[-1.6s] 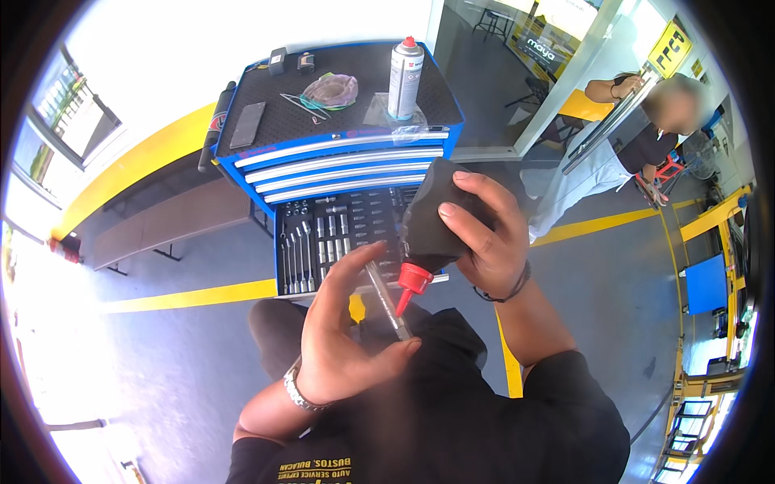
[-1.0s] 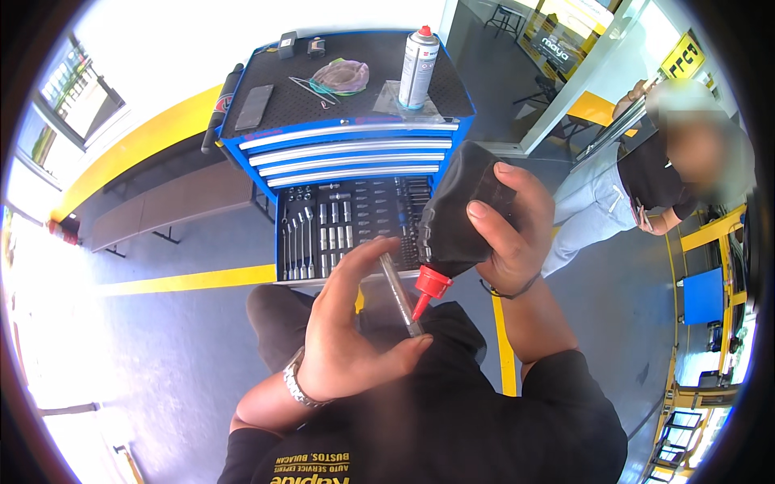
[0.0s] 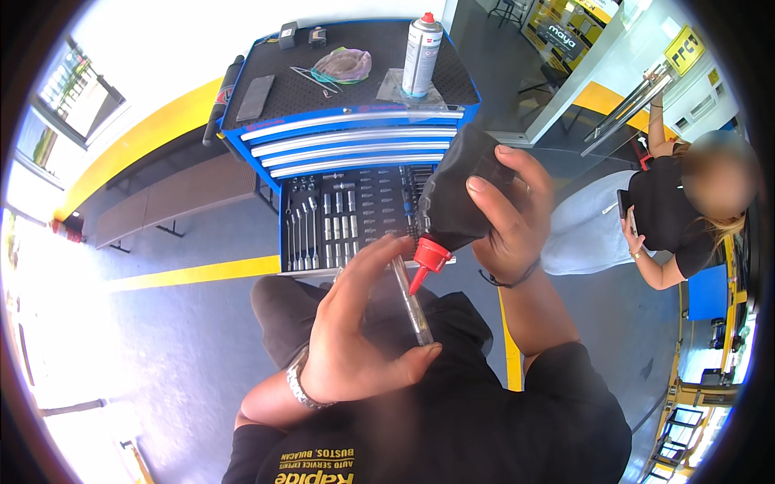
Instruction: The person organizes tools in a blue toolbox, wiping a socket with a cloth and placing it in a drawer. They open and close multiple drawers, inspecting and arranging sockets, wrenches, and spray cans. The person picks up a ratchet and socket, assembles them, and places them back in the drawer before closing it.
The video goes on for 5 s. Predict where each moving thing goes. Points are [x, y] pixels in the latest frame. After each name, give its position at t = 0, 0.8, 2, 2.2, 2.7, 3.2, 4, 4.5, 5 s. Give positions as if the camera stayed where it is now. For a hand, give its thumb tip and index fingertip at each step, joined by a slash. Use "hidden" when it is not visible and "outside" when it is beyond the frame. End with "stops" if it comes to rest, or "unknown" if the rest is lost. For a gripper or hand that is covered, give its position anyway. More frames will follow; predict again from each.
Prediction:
black oil bottle with red nozzle: [461, 196] [410, 173] [366, 75] stops
long steel spline bit: [412, 300] [380, 290] [337, 275] [344, 276] [346, 294] [353, 317] [365, 325] [355, 310] [355, 281]
left hand: [426, 350]/[400, 241] [399, 335]/[363, 240] [355, 306]/[327, 244] [358, 306]/[337, 246] [360, 333]/[340, 256] [366, 347]/[348, 275] [370, 361]/[359, 282] [363, 340]/[351, 270] [371, 325]/[342, 239]
right hand: [474, 201]/[466, 182] [422, 184]/[424, 150] [370, 166]/[368, 152] [382, 260]/[366, 225] [377, 308]/[350, 300] [378, 306]/[354, 295] [399, 317]/[358, 319] [403, 323]/[367, 328] [393, 293]/[371, 267]

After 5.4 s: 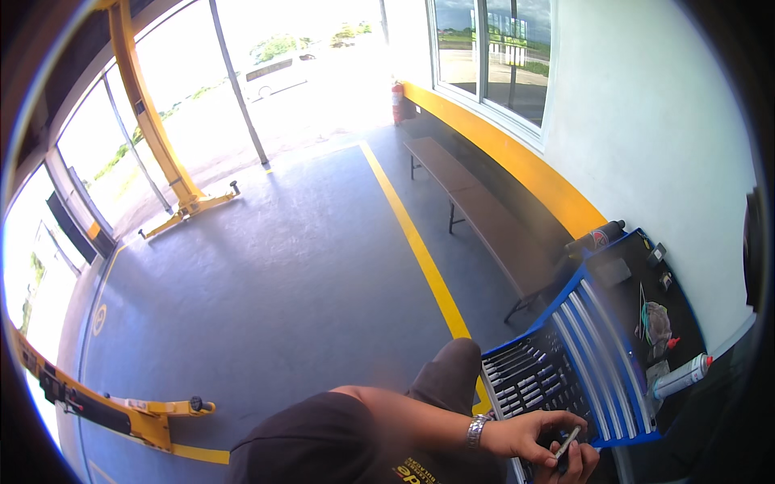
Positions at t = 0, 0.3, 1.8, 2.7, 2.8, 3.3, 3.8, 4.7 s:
long steel spline bit: [567, 443] [563, 441] [568, 452] [541, 465] [548, 454] [570, 439] [568, 450] [554, 451]
left hand: [549, 461]/[585, 422] [548, 459]/[575, 424] [542, 477]/[593, 423] [512, 475]/[568, 452] [518, 465]/[572, 439] [552, 459]/[586, 419] [554, 465]/[584, 436] [541, 466]/[568, 440]
right hand: [553, 447]/[574, 441] [554, 444]/[571, 433] [551, 462]/[584, 442] [528, 482]/[542, 463] outside/[530, 466] [527, 460]/[566, 433] [550, 456]/[571, 445] [550, 456]/[562, 442]

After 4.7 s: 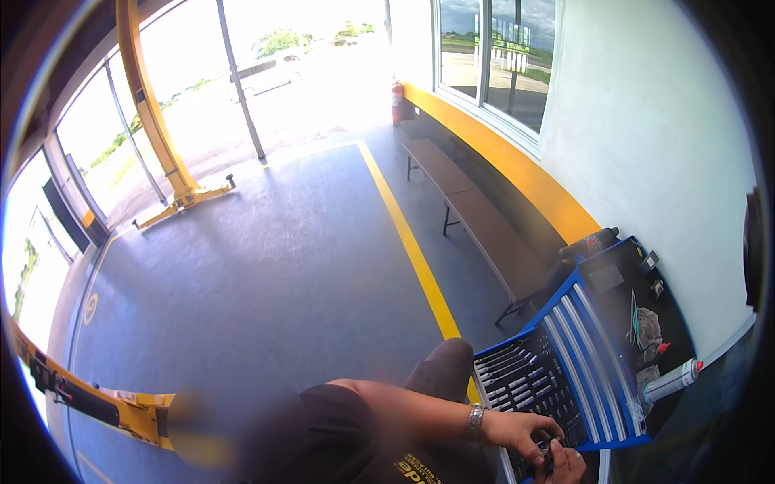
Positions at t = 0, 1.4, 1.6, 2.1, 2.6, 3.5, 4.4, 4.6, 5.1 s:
long steel spline bit: [547, 449] [531, 452] [539, 453] [552, 450] [554, 437] [535, 439] [543, 416] [549, 407] [557, 422]
black and gray-blue cloth: hidden hidden hidden hidden hidden [514, 458] [534, 435] [535, 427] [558, 435]
left hand: [535, 462]/[560, 439] [508, 468]/[538, 441] [519, 466]/[546, 437] [540, 455]/[565, 440] [533, 458]/[571, 413] [519, 456]/[549, 422] [528, 438]/[556, 390] [532, 434]/[565, 377] [535, 448]/[581, 393]
right hand: [544, 453]/[555, 439] [526, 464]/[531, 452] [536, 453]/[544, 443] [556, 442]/[568, 435] [559, 431]/[551, 426] [554, 431]/[532, 418] [565, 416]/[547, 400] [566, 409]/[547, 392] [587, 434]/[582, 409]

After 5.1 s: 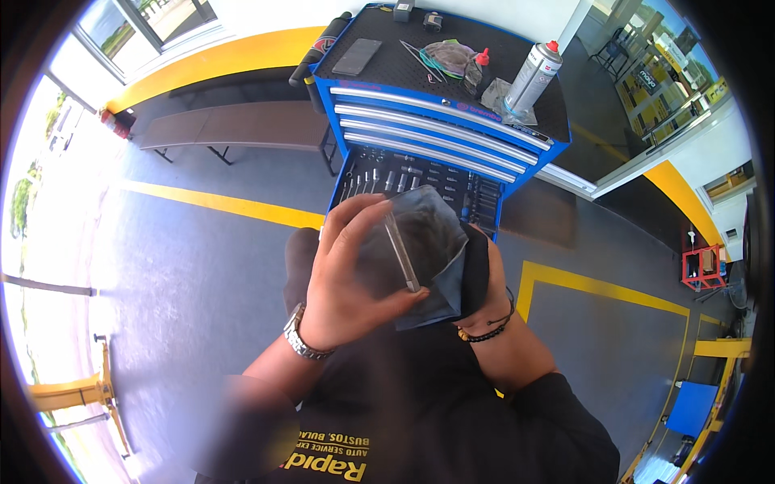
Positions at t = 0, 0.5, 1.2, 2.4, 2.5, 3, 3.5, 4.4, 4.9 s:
long steel spline bit: [401, 252] hidden hidden [445, 280] [445, 281] [437, 263] [447, 288] hidden hidden
black and gray-blue cloth: [426, 257] [434, 283] [421, 279] [444, 305] [446, 306] [427, 279] [451, 305] [451, 297] [436, 255]
left hand: [416, 292]/[388, 201] [426, 288]/[426, 218] [414, 276]/[415, 226] [440, 314]/[451, 242] [442, 317]/[450, 239] [428, 282]/[438, 231] [442, 323]/[454, 240] [442, 311]/[461, 242] [424, 258]/[438, 220]
right hand: [465, 220]/[422, 206] [444, 228]/[397, 223] [417, 241]/[399, 224] [463, 260]/[415, 245] [465, 263]/[414, 252] [433, 290]/[430, 266] [466, 262]/[414, 249] [471, 258]/[426, 242] [431, 264]/[435, 244]

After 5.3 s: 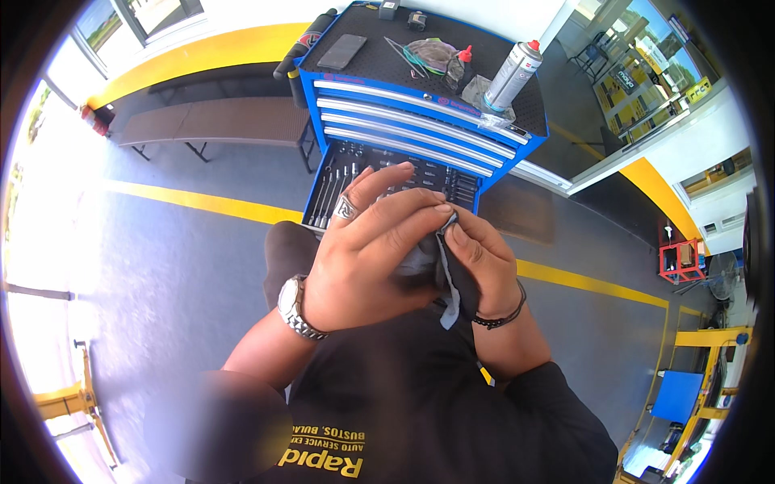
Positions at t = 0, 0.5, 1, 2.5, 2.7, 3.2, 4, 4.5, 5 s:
long steel spline bit: hidden [425, 242] hidden hidden [424, 230] [426, 254] [404, 244] [387, 236] [422, 239]
black and gray-blue cloth: [444, 269] [430, 288] [442, 249] [436, 273] [441, 289] [436, 310] [432, 271] [448, 300] [442, 344]
left hand: [429, 278]/[447, 211] [420, 276]/[427, 191] [416, 251]/[439, 210] [416, 260]/[434, 209] [416, 259]/[423, 196] [437, 308]/[431, 199] [411, 245]/[437, 207] [417, 331]/[381, 157] [440, 300]/[419, 171]
right hand: [459, 231]/[416, 202] [436, 270]/[401, 249] [429, 235]/[429, 216] [429, 234]/[417, 224] [425, 259]/[411, 248] [443, 267]/[388, 259] [431, 235]/[422, 215] [475, 257]/[434, 281] [454, 281]/[408, 263]

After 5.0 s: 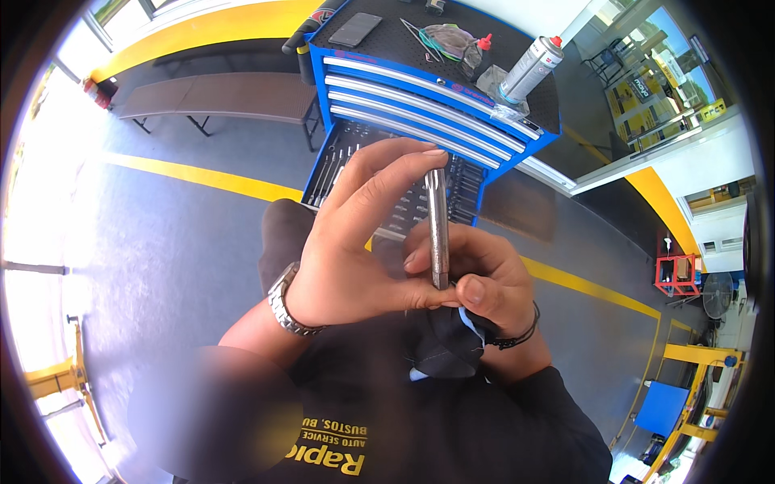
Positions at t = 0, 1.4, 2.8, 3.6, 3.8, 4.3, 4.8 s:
long steel spline bit: [437, 227] [459, 225] [455, 236] [523, 201] [474, 223] [453, 244] hidden
black and gray-blue cloth: [451, 342] [472, 280] [460, 230] [503, 245] [470, 259] [457, 268] [398, 250]
left hand: [449, 294]/[441, 153] [398, 248]/[402, 207] [413, 255]/[438, 251] [448, 287]/[422, 278] [461, 294]/[460, 186] [451, 294]/[458, 178] [418, 269]/[396, 188]
right hand: [470, 276]/[420, 252] [510, 237]/[514, 212] [505, 201]/[462, 186] [554, 194]/[497, 199] [490, 203]/[447, 198] [464, 197]/[429, 200] [405, 201]/[382, 206]

